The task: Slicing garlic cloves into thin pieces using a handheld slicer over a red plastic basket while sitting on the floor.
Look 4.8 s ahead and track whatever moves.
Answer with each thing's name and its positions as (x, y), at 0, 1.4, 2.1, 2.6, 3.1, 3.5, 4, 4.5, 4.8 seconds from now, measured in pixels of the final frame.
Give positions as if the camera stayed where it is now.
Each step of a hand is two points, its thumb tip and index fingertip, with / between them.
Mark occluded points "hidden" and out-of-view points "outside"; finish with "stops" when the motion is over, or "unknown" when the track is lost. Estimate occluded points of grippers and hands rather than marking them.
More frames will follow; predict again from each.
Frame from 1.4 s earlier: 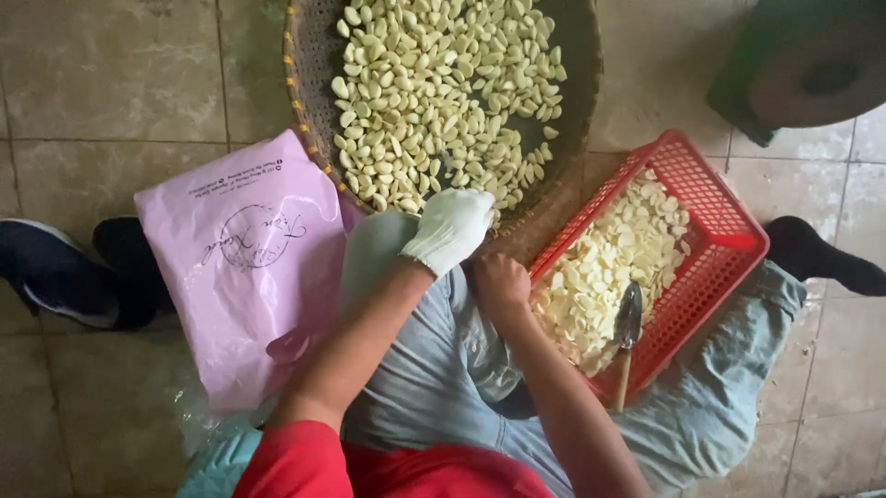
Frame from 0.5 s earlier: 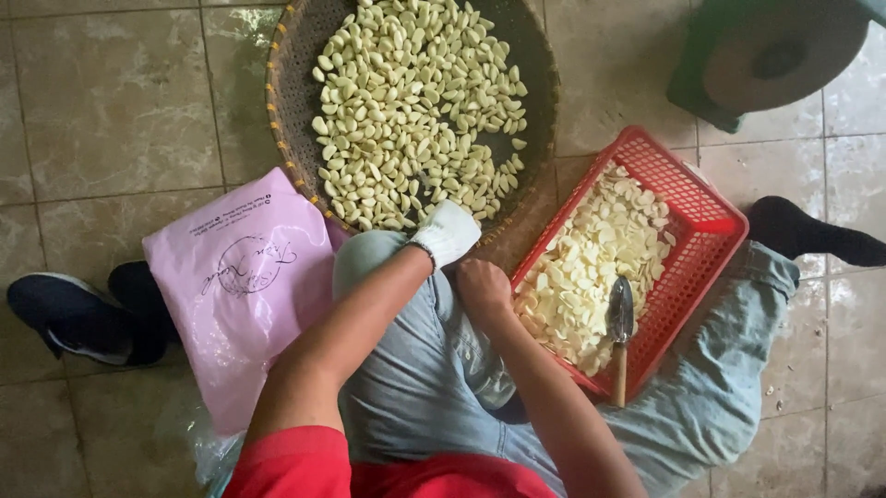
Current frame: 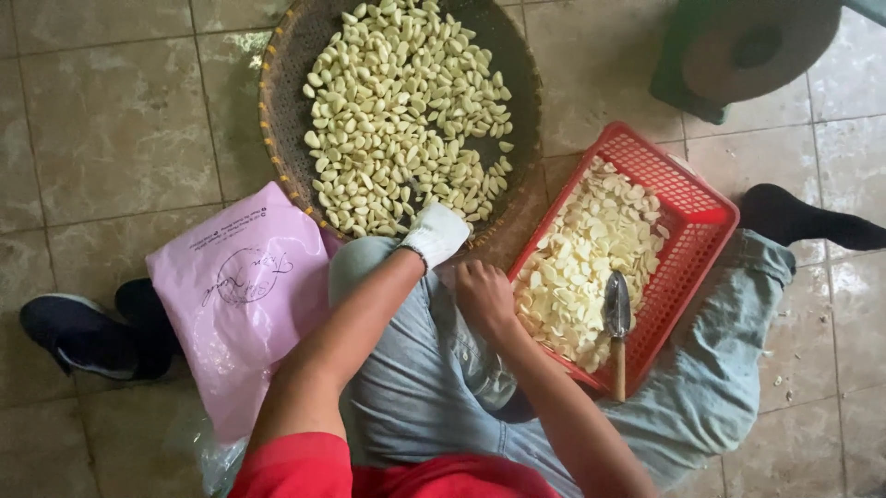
metal slicer with wooden handle: (617, 322) (619, 318) (567, 306) (555, 296) (581, 321) (559, 310) (551, 304) (567, 289) (557, 299)
peeled garlic clove: hidden hidden (560, 334) (537, 317) (556, 294) hidden hidden hidden hidden
left hand: (455, 224)/(452, 232) (544, 318)/(551, 306) (550, 343)/(561, 327) (528, 327)/(532, 312) (535, 276)/(554, 275) (548, 270)/(548, 269) (550, 252)/(565, 271) (567, 256)/(582, 266) (559, 252)/(569, 262)
right hand: (461, 281)/(466, 276) (622, 348)/(655, 331) (570, 339)/(570, 343) (564, 344)/(570, 336) (582, 354)/(603, 333) (574, 342)/(589, 324) (567, 334)/(580, 315) (582, 321)/(593, 303) (574, 332)/(586, 313)

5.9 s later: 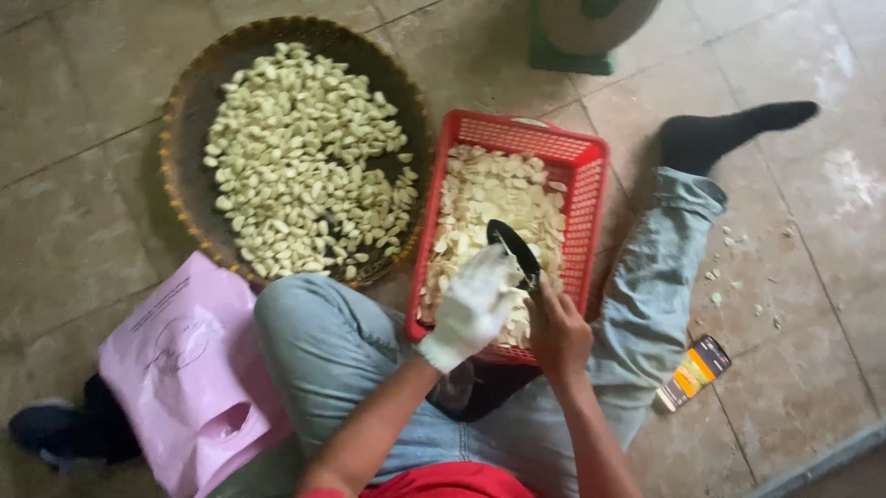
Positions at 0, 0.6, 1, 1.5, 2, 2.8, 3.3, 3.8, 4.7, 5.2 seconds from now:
metal slicer with wooden handle: (523, 267) (536, 266) (532, 265) (519, 269) (502, 273) (499, 300) (479, 307) (482, 304) (512, 275) (526, 271)
left hand: (520, 294)/(515, 262) (385, 198)/(380, 203) (380, 186)/(376, 189) (483, 296)/(487, 279) (505, 317)/(504, 299) (464, 281)/(474, 279) (436, 268)/(468, 267) (451, 251)/(477, 258) (482, 293)/(481, 282) (495, 327)/(500, 308)
right hand: (526, 300)/(539, 281) (539, 296)/(553, 278) (536, 296)/(551, 278) (515, 309)/(508, 293) (500, 322)/(509, 294) (500, 329)/(510, 311) (491, 326)/(500, 314) (493, 328)/(502, 308) (513, 302)/(527, 285) (526, 303)/(542, 281)

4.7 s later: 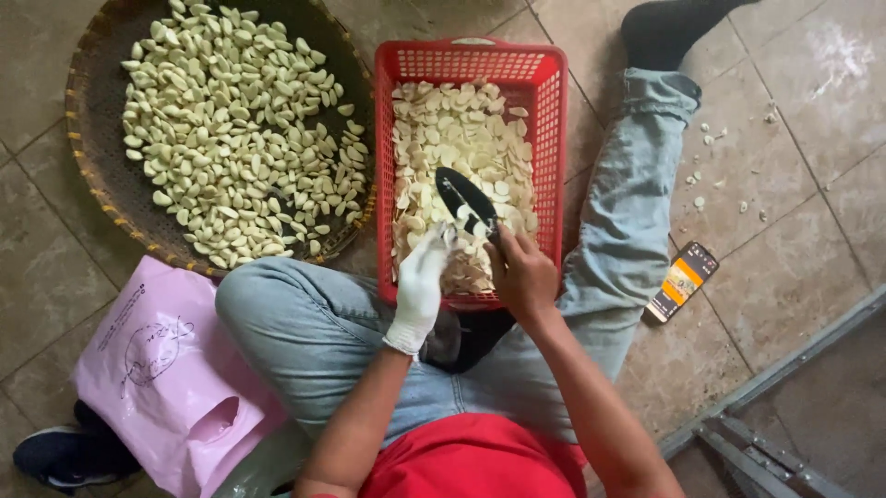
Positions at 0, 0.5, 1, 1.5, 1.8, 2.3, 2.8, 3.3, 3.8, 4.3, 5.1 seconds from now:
metal slicer with wooden handle: (479, 217) (493, 210) (502, 219) (497, 223) (464, 271) (473, 264) (423, 275) (411, 290) (416, 330) (391, 352) (391, 327)
peeled garlic clove: hidden hidden hidden hidden hidden hidden (404, 324) (395, 344) (366, 336) (352, 343) (328, 353)
left hand: (448, 243)/(447, 231) (467, 276)/(470, 255) (322, 190)/(324, 193) (347, 186)/(344, 189) (351, 178)/(346, 174) (352, 226)/(356, 208) (404, 335)/(406, 309) (392, 355)/(394, 335) (358, 351)/(366, 330) (346, 358)/(355, 333) (320, 369)/(327, 344)
right hand: (484, 245)/(496, 225) (498, 244)/(511, 219) (503, 252)/(517, 231) (497, 256)/(507, 235) (473, 301)/(477, 285) (473, 294)/(480, 273) (426, 317)/(431, 292) (408, 346)/(414, 313) (430, 371)/(427, 342) (414, 387)/(409, 356) (416, 357)/(412, 330)

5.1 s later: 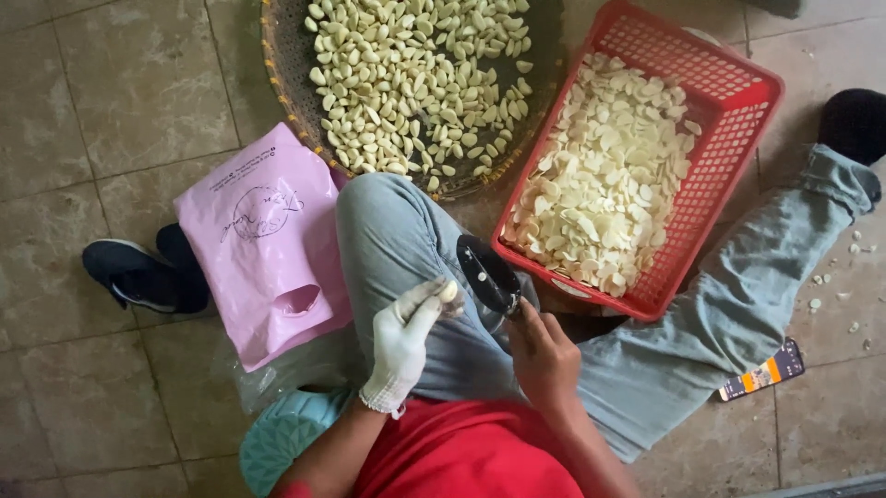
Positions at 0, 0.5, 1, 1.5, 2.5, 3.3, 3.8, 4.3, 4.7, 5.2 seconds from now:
metal slicer with wooden handle: (500, 290) (476, 311) (493, 291) (510, 288) (534, 276) (569, 257) (586, 237) (579, 243) (577, 241) (588, 226)
peeled garlic clove: (448, 290) (455, 293) (462, 295) (495, 277) (520, 312) hidden hidden hidden hidden hidden
left hand: (438, 302)/(448, 282) (439, 294)/(448, 276) (456, 297)/(461, 285) (485, 278)/(497, 266) (521, 312)/(523, 303) (540, 249)/(546, 228) (572, 176)/(587, 203) (556, 193)/(566, 192) (560, 178)/(566, 199) (570, 162)/(585, 198)
right hand: (512, 328)/(522, 302) (492, 353)/(499, 320) (498, 323)/(508, 302) (529, 319)/(536, 298) (513, 325)/(537, 294) (574, 288)/(591, 271) (586, 268)/(604, 250) (578, 274)/(595, 256) (576, 270)/(593, 254) (588, 257)/(606, 240)

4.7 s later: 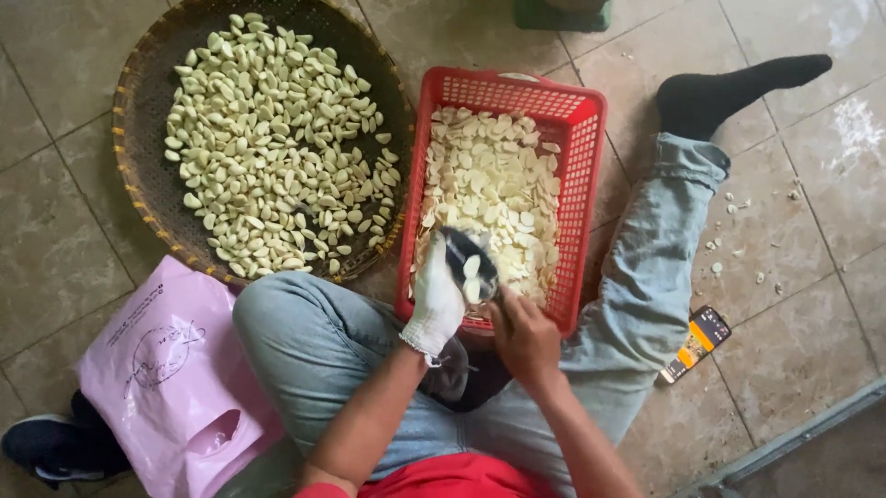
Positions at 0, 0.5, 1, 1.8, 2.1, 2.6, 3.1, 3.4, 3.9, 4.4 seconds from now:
metal slicer with wooden handle: (479, 277) (483, 261) (485, 264) (541, 232) (544, 240) (534, 329) (560, 326) (686, 223) (540, 62) (569, 96)
red plastic basket of garlic slices: (500, 202) (500, 202) (500, 202) (500, 202) (500, 202) (494, 213) (506, 213) (529, 210) (516, 229) (515, 234)
left hand: (439, 228)/(452, 244) (434, 217)/(455, 244) (434, 228)/(462, 236) (499, 285)/(511, 262) (503, 281)/(512, 262) (499, 101)/(499, 72) (501, 81)/(495, 73) (407, 162)/(394, 165) (450, 341)/(461, 338) (369, 249)/(372, 233)
right hand: (486, 303)/(497, 284) (492, 289)/(503, 269) (494, 288)/(504, 268) (546, 268)/(561, 244) (548, 273)/(562, 254) (508, 369)/(510, 355) (529, 355)/(540, 343) (665, 236)/(669, 248) (551, 99)/(558, 100) (556, 150)/(565, 139)

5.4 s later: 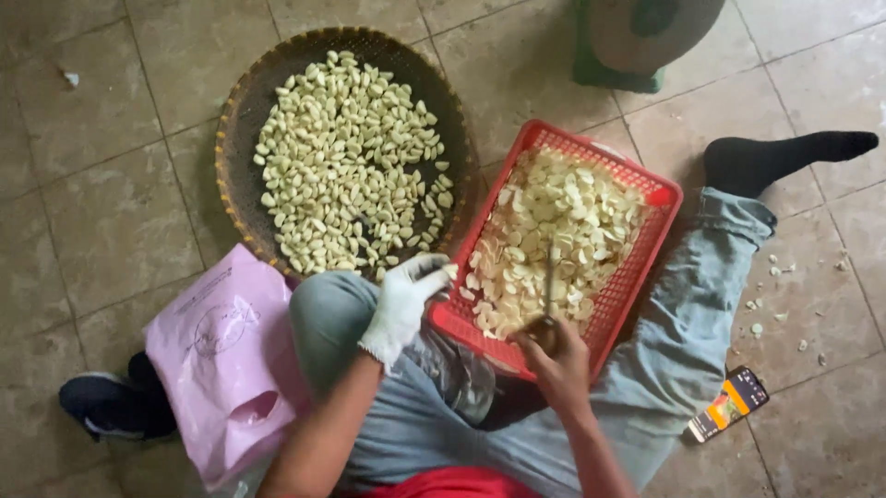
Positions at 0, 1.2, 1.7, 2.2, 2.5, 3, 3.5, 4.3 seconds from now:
metal slicer with wooden handle: (548, 300) (430, 306) (526, 319) (495, 354) (513, 315) (504, 327) (508, 326) (553, 307)
peeled garlic clove: (450, 271) (395, 355) (488, 345) hidden hidden hidden hidden hidden
left hand: (446, 273)/(447, 262) (391, 364)/(398, 347) (477, 359)/(487, 332) (449, 303)/(475, 306) (469, 294)/(494, 299) (469, 277)/(498, 281) (476, 276)/(510, 275) (544, 328)/(543, 294)
right hand: (518, 339)/(527, 331) (412, 354)/(418, 339) (499, 363)/(509, 346) (508, 383)/(520, 356) (512, 351)/(527, 333) (507, 358)/(520, 338) (514, 360)/(526, 336) (548, 347)/(566, 324)

